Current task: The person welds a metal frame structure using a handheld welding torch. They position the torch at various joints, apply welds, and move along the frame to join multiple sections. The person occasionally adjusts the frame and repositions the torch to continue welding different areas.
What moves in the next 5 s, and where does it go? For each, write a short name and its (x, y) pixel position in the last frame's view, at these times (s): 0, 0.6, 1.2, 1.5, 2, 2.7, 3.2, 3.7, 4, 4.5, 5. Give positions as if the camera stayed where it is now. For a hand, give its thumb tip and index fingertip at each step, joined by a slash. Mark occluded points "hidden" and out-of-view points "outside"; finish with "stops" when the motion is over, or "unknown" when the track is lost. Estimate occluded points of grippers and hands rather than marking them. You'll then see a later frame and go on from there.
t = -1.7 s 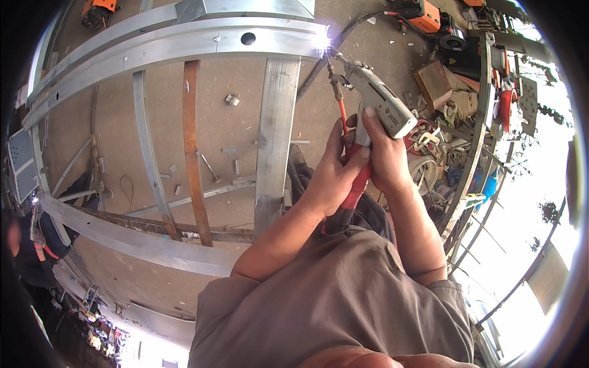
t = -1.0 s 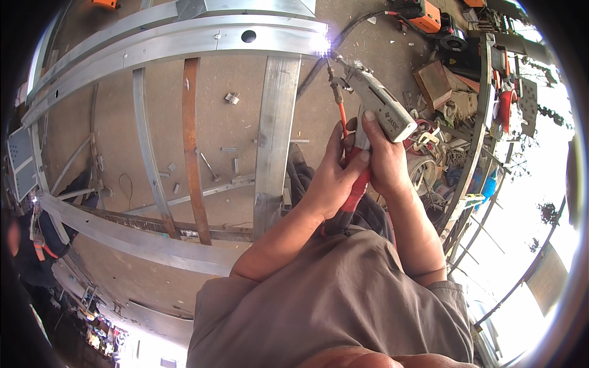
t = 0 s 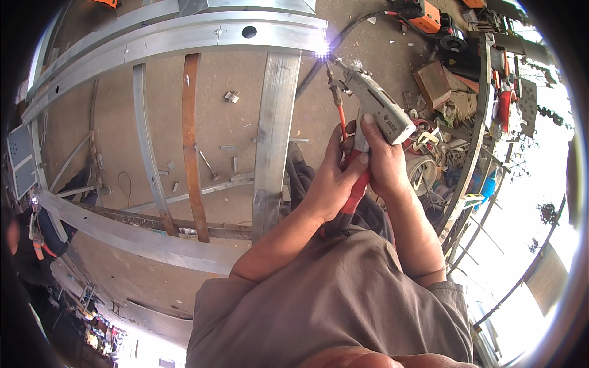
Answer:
handheld welding torch with red grip: (372, 113) (376, 127) (414, 124) (438, 122) (430, 83) (426, 78) (426, 73) (426, 75) (429, 78) (427, 77) (388, 106)
long galvanized metal beam with hole: (170, 39) (170, 39) (170, 39) (170, 39) (170, 39) (161, 38) (143, 50) (159, 64) (163, 73) (165, 69) (159, 65)
left hand: (365, 157)/(345, 127) (367, 171)/(350, 136) (353, 160)/(335, 131) (298, 129)/(287, 117) (277, 68)/(260, 31) (265, 60)/(275, 20) (243, 64)/(252, 20) (239, 89)/(245, 58) (237, 93)/(244, 68) (242, 87)/(244, 54) (378, 193)/(362, 162)
right hand: (364, 117)/(356, 115) (365, 132)/(357, 131) (408, 132)/(394, 126) (436, 131)/(418, 123) (430, 93)/(415, 87) (429, 88)/(413, 88) (429, 85)/(414, 85) (429, 86)/(413, 85) (430, 86)/(414, 86) (425, 84)/(408, 85) (382, 111)/(369, 109)

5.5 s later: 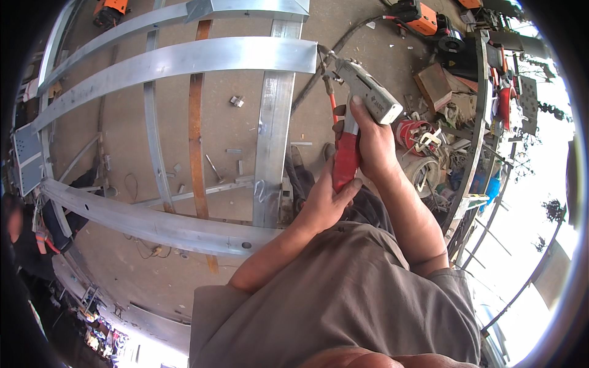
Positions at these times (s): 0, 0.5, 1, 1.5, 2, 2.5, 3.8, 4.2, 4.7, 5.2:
handheld welding torch with red grip: (364, 95) (362, 93) (359, 91) (359, 91) (359, 94) (359, 97) (358, 105) (357, 108) (358, 112) (359, 116)
left hand: (359, 182)/(347, 158) (357, 180)/(341, 153) (358, 179)/(344, 150) (358, 181)/(348, 157) (357, 184)/(347, 160) (358, 187)/(348, 161) (357, 195)/(343, 167) (356, 198)/(343, 169) (356, 202)/(344, 173) (356, 205)/(345, 177)
right hand: (355, 98)/(346, 104) (353, 97)/(346, 104) (348, 95)/(344, 102) (347, 94)/(342, 103) (345, 97)/(344, 104) (348, 99)/(342, 110) (347, 107)/(341, 120) (347, 111)/(340, 123) (347, 115)/(340, 127) (347, 119)/(340, 132)

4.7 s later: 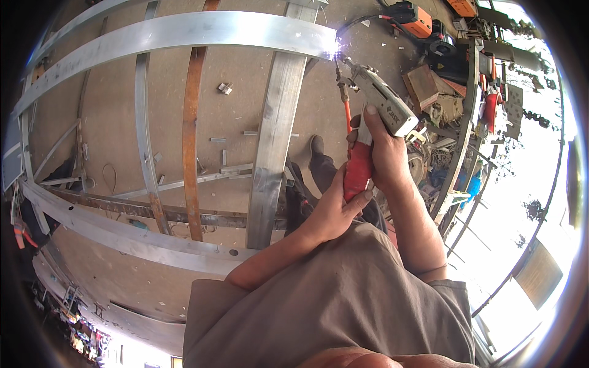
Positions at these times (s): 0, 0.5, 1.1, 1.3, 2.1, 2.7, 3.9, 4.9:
handheld welding torch with red grip: (376, 104) (377, 108) (376, 112) (376, 114) (395, 130) (421, 101) (411, 110) (411, 106)
long galvanized metal beam with hole: (170, 30) (170, 30) (170, 30) (170, 30) (170, 30) (186, 30) (167, 51) (169, 21)
left hand: (371, 193)/(354, 164) (370, 196)/(354, 168) (369, 200)/(353, 172) (369, 202)/(354, 175) (372, 215)/(358, 176) (265, 58)/(277, 14) (245, 72)/(264, 34) (249, 29)/outside
right hand: (370, 106)/(357, 118) (370, 110)/(357, 122) (368, 115)/(358, 125) (368, 117)/(357, 128) (392, 136)/(376, 136) (415, 114)/(403, 107) (413, 122)/(401, 117) (411, 121)/(398, 116)

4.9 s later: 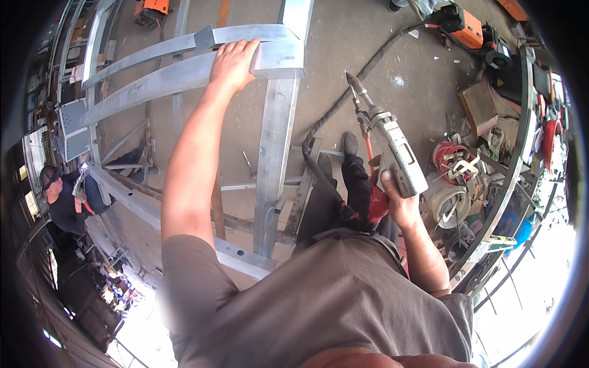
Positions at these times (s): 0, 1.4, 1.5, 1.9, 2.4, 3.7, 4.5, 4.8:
handheld welding torch with red grip: (391, 152) (352, 11) outside hidden hidden (270, 1) outside outside
left hand: (247, 75)/(255, 39) (375, 213)/(364, 157) (382, 209)/(367, 142) (403, 95)/(392, 65) outside outside (266, 62)/(272, 98) (260, 51)/(254, 81)
right hand: (383, 171)/(377, 162) (347, 9)/(341, 25) outside unknown

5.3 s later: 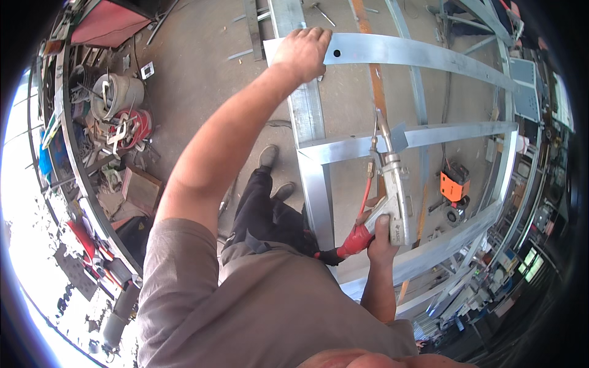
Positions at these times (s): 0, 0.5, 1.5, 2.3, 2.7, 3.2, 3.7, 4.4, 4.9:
handheld welding torch with red grip: (394, 198) (327, 108) (320, 101) (320, 101) (321, 102) (324, 106) (320, 104) (314, 104) (310, 103)
long galvanized metal beam with hole: (396, 51) (380, 48) stops
left hand: (319, 63)/(326, 33) (309, 139)/(316, 123) (303, 130)/(312, 115) (303, 131)/(307, 116) (304, 132)/(310, 117) (305, 137)/(320, 122) (305, 137)/(313, 119) (298, 138)/(310, 121) (294, 137)/(317, 123)
right hand: (382, 214)/(374, 200) (310, 125)/(309, 121) (303, 117)/(302, 114) (302, 120)/(302, 113) (303, 120)/(302, 114) (304, 124)/(304, 121) (300, 121)/(299, 119) (288, 123)/(293, 113) (285, 122)/(292, 111)

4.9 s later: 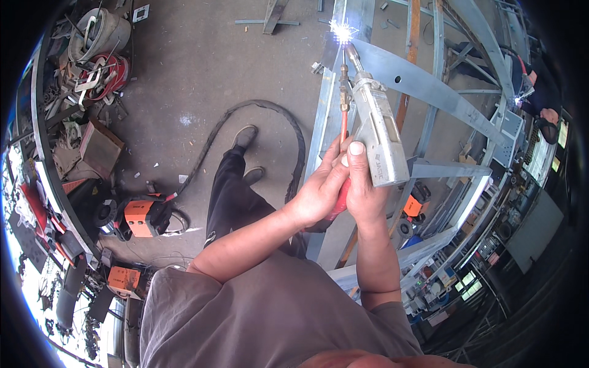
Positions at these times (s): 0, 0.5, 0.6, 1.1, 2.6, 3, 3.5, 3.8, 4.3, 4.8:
handheld welding torch with red grip: (375, 131) (376, 131) (376, 132) (375, 137) (368, 147) (367, 150) (365, 153) (364, 155) (363, 158) (361, 161)
left hand: (347, 159)/(362, 145) (347, 161)/(362, 146) (348, 162)/(361, 147) (348, 165)/(362, 150) (344, 175)/(355, 159) (342, 177)/(338, 150) (340, 181)/(336, 152) (341, 182)/(344, 161) (339, 185)/(339, 161) (337, 189)/(347, 170)
right hand: (354, 147)/(354, 131) (355, 146)/(364, 121) (354, 148)/(362, 123) (354, 152)/(352, 138) (348, 162)/(348, 149) (349, 165)/(351, 147) (345, 170)/(348, 153) (344, 172)/(347, 156) (342, 175)/(343, 162) (340, 178)/(343, 160)

